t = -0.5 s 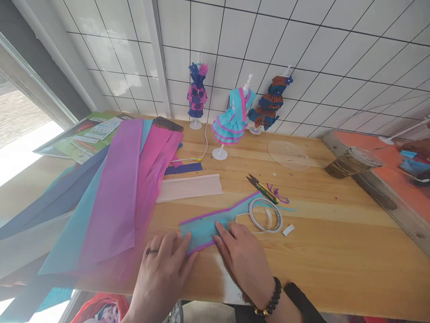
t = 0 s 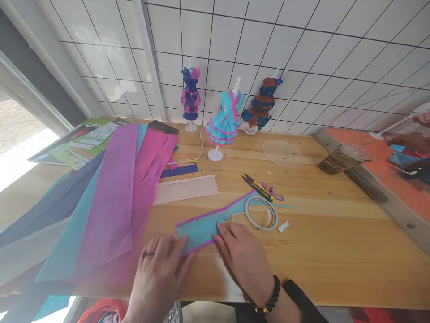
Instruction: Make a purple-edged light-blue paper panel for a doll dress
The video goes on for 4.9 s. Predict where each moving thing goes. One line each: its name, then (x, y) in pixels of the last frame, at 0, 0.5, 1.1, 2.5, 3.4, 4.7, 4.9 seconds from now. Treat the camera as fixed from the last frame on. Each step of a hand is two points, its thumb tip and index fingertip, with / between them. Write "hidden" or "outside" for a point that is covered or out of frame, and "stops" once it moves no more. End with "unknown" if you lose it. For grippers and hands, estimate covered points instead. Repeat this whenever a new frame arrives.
yellow and black thread snips: (258, 188) (258, 188) (255, 183) (250, 246) (245, 250) (232, 231) (231, 231)
left hand: (187, 253)/(186, 239) (184, 254)/(183, 239) (183, 246)/(181, 231) (224, 226)/(211, 224) (224, 228)/(220, 223) (225, 221)/(224, 203) (224, 221)/(223, 203)
right hand: (217, 238)/(217, 227) (273, 220)/(266, 211) (259, 186)/(258, 188) (259, 251)/(250, 266) (252, 247)/(250, 275) (231, 223)/(229, 243) (230, 223)/(230, 244)

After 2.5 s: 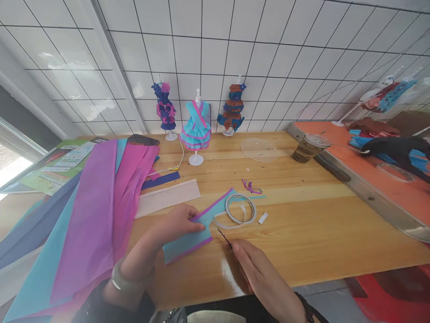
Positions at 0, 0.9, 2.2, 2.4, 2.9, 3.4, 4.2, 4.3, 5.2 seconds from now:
yellow and black thread snips: (227, 241) (225, 247) (211, 230) (210, 230) (209, 228) (208, 226) (206, 224) (206, 224) (212, 240)
left hand: (204, 227)/(192, 228) (204, 229)/(202, 226) (204, 222)/(205, 205) (204, 222)/(205, 205) (204, 222)/(205, 205) (202, 214)/(202, 201) stops
right hand: (235, 245)/(230, 261) (230, 242)/(231, 270) (210, 223)/(210, 243) stops

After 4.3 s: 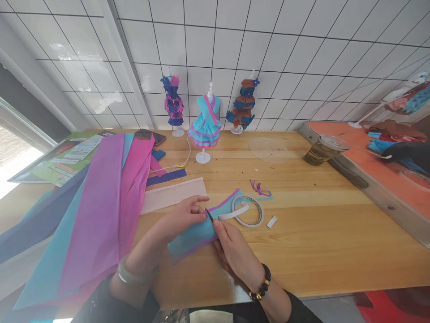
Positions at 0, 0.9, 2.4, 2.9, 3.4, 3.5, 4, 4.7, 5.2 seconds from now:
light-blue paper panel with purple edges: (191, 238) (192, 240) (201, 253) stops
yellow and black thread snips: (214, 225) (221, 243) (302, 224) stops
roll of white double-sided tape: (248, 211) (248, 211) (248, 211) (248, 212) (258, 206) (260, 205) (270, 195) (331, 179) (403, 178)
narrow light-blue paper offcut with one purple edge: hidden (227, 207) (224, 208) (224, 208) (228, 207) (229, 205) (233, 212) (269, 187) (335, 169)
left hand: (207, 217)/(210, 200) (206, 214)/(206, 200) (217, 230)/(209, 231) (218, 226)/(211, 234) (219, 222)/(214, 229) (220, 222)/(214, 229) (225, 223)/(227, 223) (222, 222)/(222, 212) (221, 223)/(221, 215)
right hand: (213, 219)/(214, 238) (221, 233)/(221, 258) (247, 232)/(242, 231) (252, 228)/(243, 228) (257, 226)/(250, 223) (259, 225)/(251, 222) (268, 214)/(261, 211) (319, 196)/(318, 194) (373, 192)/(377, 191)

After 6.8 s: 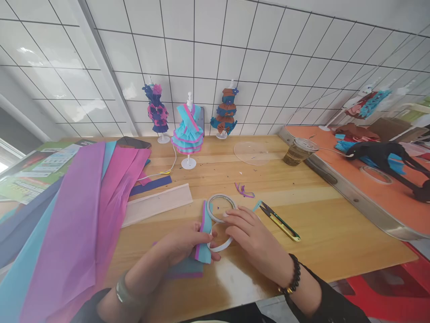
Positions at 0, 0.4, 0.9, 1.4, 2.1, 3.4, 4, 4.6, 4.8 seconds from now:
light-blue paper panel with purple edges: (183, 268) (183, 268) (183, 268) (183, 268) (183, 268) (178, 262) (172, 261) stops
roll of white double-sided tape: (221, 208) (220, 207) (220, 207) (220, 207) (225, 202) (319, 199) stops
narrow light-blue paper offcut with one purple edge: (204, 233) (205, 233) (204, 232) (205, 231) (209, 229) (292, 182) stops
left hand: (220, 241)/(220, 240) (220, 239)/(219, 236) (220, 243)/(220, 234) (218, 241)/(222, 232) (218, 242)/(221, 237) (169, 252)/(174, 242) (169, 246)/(167, 249) (159, 261)/(173, 248) (158, 263)/(175, 254)
right hand: (234, 232)/(227, 237) (215, 289)/(211, 303) (208, 318)/(208, 322) (208, 274)/(200, 287) (232, 220)/(227, 220) (229, 233)/(219, 228) (186, 254)/(179, 243) (184, 253)/(174, 259) (185, 255)/(174, 241)

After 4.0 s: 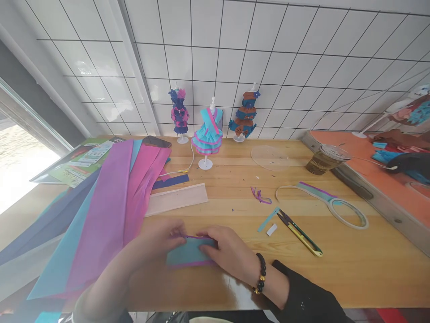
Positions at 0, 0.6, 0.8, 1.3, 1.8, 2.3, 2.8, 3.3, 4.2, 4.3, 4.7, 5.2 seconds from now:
light-blue paper panel with purple edges: (189, 252) (186, 255) (188, 254) (211, 221) (207, 195) (196, 186) (201, 188) (213, 201) (212, 239) (212, 236) (208, 219) (207, 218)
yellow and black thread snips: (300, 232) (300, 232) (300, 232) (300, 232) (304, 225) (241, 209) (234, 190) (243, 197) (234, 211) (233, 210) (229, 202) (223, 207)
left hand: (187, 238)/(184, 241) (177, 251)/(189, 241) (176, 252)/(191, 246) (207, 229)/(207, 233) (217, 203)/(214, 199) (206, 191)/(203, 188) (195, 187)/(199, 188) (208, 196)/(205, 197) (224, 222)/(229, 224) (226, 229)/(228, 229) (218, 209)/(218, 212) (216, 206)/(217, 213)
right hand: (202, 249)/(195, 238) (200, 247)/(191, 251) (202, 249)/(192, 234) (244, 213)/(241, 201) (311, 236)/(305, 229) (228, 212)/(227, 212) (219, 193)/(226, 201) (230, 204)/(237, 208) (227, 222)/(238, 224) (226, 221)/(234, 225) (233, 198)/(223, 212) (227, 204)/(235, 221)

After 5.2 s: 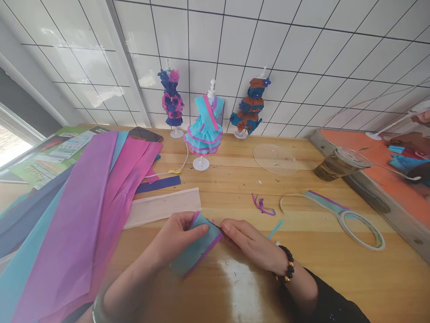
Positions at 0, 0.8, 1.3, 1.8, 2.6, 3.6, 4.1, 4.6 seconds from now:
light-blue paper panel with purple edges: (197, 245) (199, 248) (199, 247) (205, 252) (210, 242) (215, 215) (210, 217) (215, 258)
yellow and black thread snips: (219, 228) (217, 227) (221, 221) (238, 201) (236, 197) stops
left hand: (210, 226)/(211, 232) (212, 229)/(214, 235) (212, 228)/(212, 234) (214, 235)/(215, 233) (214, 241)/(218, 233) (205, 217)/(206, 210) (199, 211)/(200, 203) (210, 233)/(212, 209)
right hand: (224, 224)/(233, 245) (220, 224)/(231, 244) (225, 218)/(225, 236) (237, 207)/(236, 196) (222, 219)/(218, 209) (232, 207)/(234, 189) (235, 204)/(233, 189) (215, 232)/(215, 207)

